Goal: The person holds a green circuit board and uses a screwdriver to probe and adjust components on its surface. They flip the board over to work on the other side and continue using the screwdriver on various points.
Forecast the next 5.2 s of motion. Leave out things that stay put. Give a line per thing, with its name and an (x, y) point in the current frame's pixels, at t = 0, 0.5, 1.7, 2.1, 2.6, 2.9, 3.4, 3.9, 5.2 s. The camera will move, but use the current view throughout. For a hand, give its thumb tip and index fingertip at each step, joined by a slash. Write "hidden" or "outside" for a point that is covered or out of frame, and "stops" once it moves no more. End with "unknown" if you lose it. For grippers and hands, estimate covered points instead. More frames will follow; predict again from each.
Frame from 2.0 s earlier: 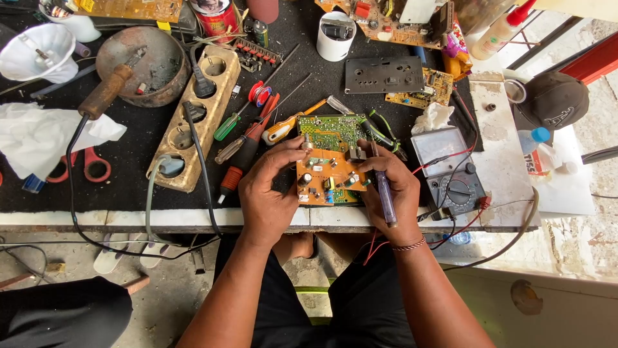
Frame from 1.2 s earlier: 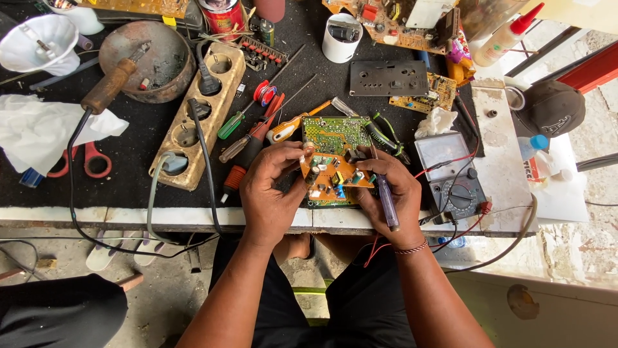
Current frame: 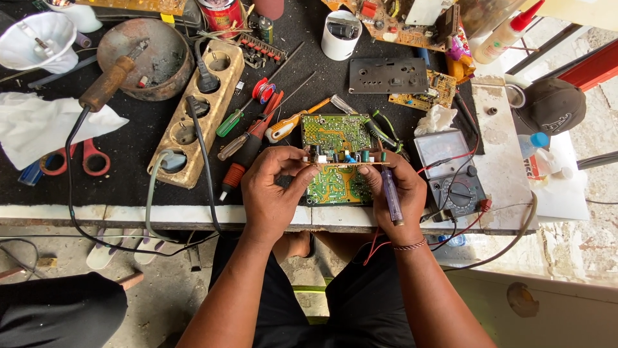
orange circuit board: (345, 160) (345, 155) (341, 171) (346, 173) (346, 178) (346, 181) (300, 178) (312, 166) (311, 179)
purple-handled screwdriver: (389, 187) (391, 187) (391, 184) (392, 182) (393, 188) (398, 194) (385, 211) (392, 186) (372, 229)
left hand: (316, 166)/(302, 155) (316, 165)/(304, 149) (312, 170)/(301, 154) (319, 177)/(310, 149) (319, 195)/(323, 172) (316, 197)/(323, 172) (318, 186)/(294, 182) (319, 199)/(287, 149) (311, 188)/(310, 170)
right hand: (361, 167)/(369, 160) (367, 170)/(378, 168) (359, 173)/(373, 151) (365, 166)/(377, 139) (364, 170)/(377, 150) (367, 176)/(382, 158) (336, 216)/(359, 174) (350, 171)/(352, 152) (347, 220)/(349, 205)

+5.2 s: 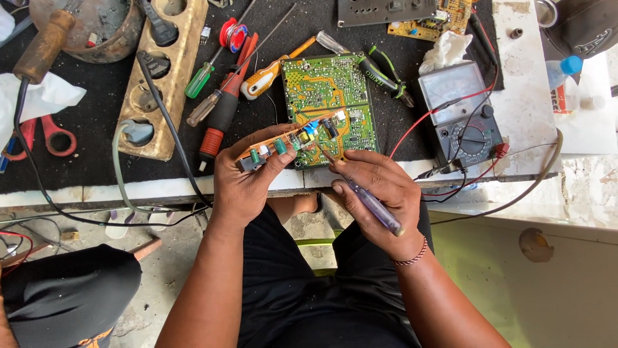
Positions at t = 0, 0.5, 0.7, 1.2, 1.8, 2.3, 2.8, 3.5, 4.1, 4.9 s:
orange circuit board: (292, 141) (291, 141) (291, 141) (291, 141) (291, 141) (285, 139) (272, 148) (269, 143) (273, 138) (265, 126)
purple-handled screwdriver: (363, 193) (360, 194) (360, 194) (359, 195) (360, 195) (367, 194) (384, 151) (377, 153) stops
left hand: (293, 151)/(290, 131) (293, 152)/(290, 131) (293, 152)/(290, 129) (293, 151)/(290, 131) (292, 152)/(289, 131) (288, 149)/(284, 128) (271, 150)/(273, 132) (267, 147)/(271, 129) (264, 147)/(266, 127) (244, 129)/(253, 135)
right hand: (335, 185)/(336, 168) (334, 185)/(334, 169) (335, 185)/(335, 168) (332, 185)/(332, 168) (332, 183)/(333, 166) (338, 181)/(338, 169) (352, 144)/(364, 121) (348, 143)/(357, 126) stops

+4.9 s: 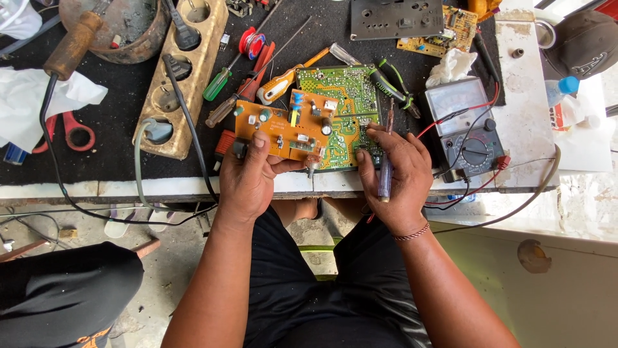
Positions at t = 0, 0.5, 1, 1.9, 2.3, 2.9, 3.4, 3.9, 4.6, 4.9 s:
orange circuit board: (288, 128) (289, 126) (289, 120) stops
left hand: (268, 130)/(276, 136) (281, 134)/(285, 121) (290, 143)/(293, 128) (289, 137)/(295, 133) (290, 139)/(293, 137) stops

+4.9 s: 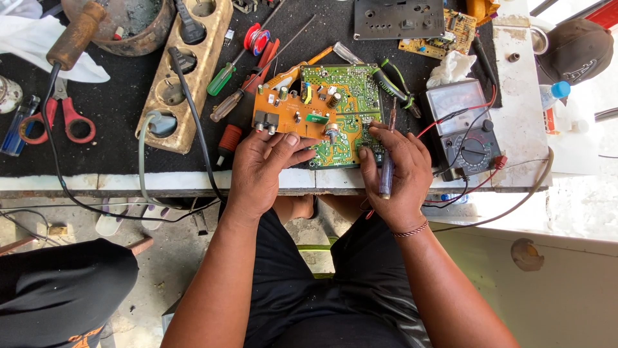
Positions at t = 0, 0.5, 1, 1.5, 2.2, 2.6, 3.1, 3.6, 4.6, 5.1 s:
orange circuit board: (295, 111) (303, 121) (307, 126) (309, 129) (312, 142) (319, 149) (322, 135) (321, 143) (319, 157) (323, 163)
purple-handled screwdriver: (388, 157) (387, 158) (387, 158) (388, 158) (407, 164) (390, 152) (391, 149) (386, 152) (380, 178) (392, 164)
left hand: (295, 137)/(300, 129) (296, 146)/(301, 128) (293, 153)/(300, 140) (302, 149)/(304, 137) (299, 135)/(310, 145) (304, 138)/(317, 129) (320, 162)/(310, 116) (312, 165)/(305, 134) (315, 167)/(315, 131) (321, 181)/(320, 141)
right hand: (362, 147)/(371, 134) (362, 147)/(372, 133) (362, 147)/(372, 133) (362, 148)/(372, 134) (369, 153)/(380, 128) (348, 161)/(352, 131) (352, 151)/(357, 123) (346, 156)/(354, 130) (327, 176)/(351, 149) (351, 155)/(360, 135)

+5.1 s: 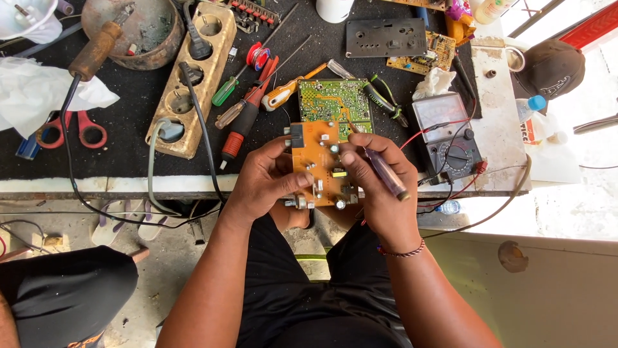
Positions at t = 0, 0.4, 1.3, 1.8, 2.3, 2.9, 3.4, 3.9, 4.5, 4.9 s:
orange circuit board: (319, 164) (326, 162) (321, 156) (318, 150) (314, 149) (312, 151) (312, 151) (311, 150) (315, 153) (316, 151)
purple-handled screwdriver: (380, 164) (383, 158) (369, 154) (377, 152) (382, 164) (382, 167) (383, 167) (383, 167) (427, 180) hidden
left hand: (316, 181)/(316, 145) (313, 172)/(315, 137) (295, 143)/(302, 122) (288, 138)/(296, 119) (283, 137)/(292, 119) (282, 135)/(292, 119) (281, 135)/(291, 119) (281, 136)/(291, 119) (289, 140)/(293, 114) (291, 138)/(296, 109)
right hand: (343, 157)/(351, 139) (347, 148)/(357, 131) (340, 146)/(339, 135) (347, 142)/(346, 131) (352, 154)/(352, 139) (353, 158)/(353, 141) (353, 158)/(354, 142) (353, 158)/(353, 142) (406, 161)/(389, 159) unknown

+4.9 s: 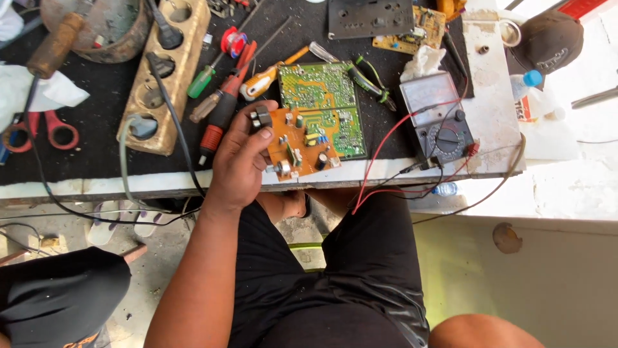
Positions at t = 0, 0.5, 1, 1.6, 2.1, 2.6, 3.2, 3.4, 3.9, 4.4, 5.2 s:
orange circuit board: (296, 143) (291, 137) (286, 135) (275, 136) (280, 134) (281, 122) (295, 148) (292, 149) (292, 151) (290, 148) (286, 144)
purple-handled screwdriver: hidden hidden hidden (345, 166) (346, 171) (359, 163) (374, 152) (366, 156) (356, 156) stops
left hand: (267, 131)/(272, 99) (261, 125)/(273, 101) (258, 126)/(270, 94) (251, 125)/(263, 96) (259, 125)/(266, 92) (258, 124)/(254, 91) (308, 168)/(310, 139) (306, 169)/(305, 142) (307, 189)/(300, 125) (303, 185)/(291, 124) (300, 171)/(285, 119)

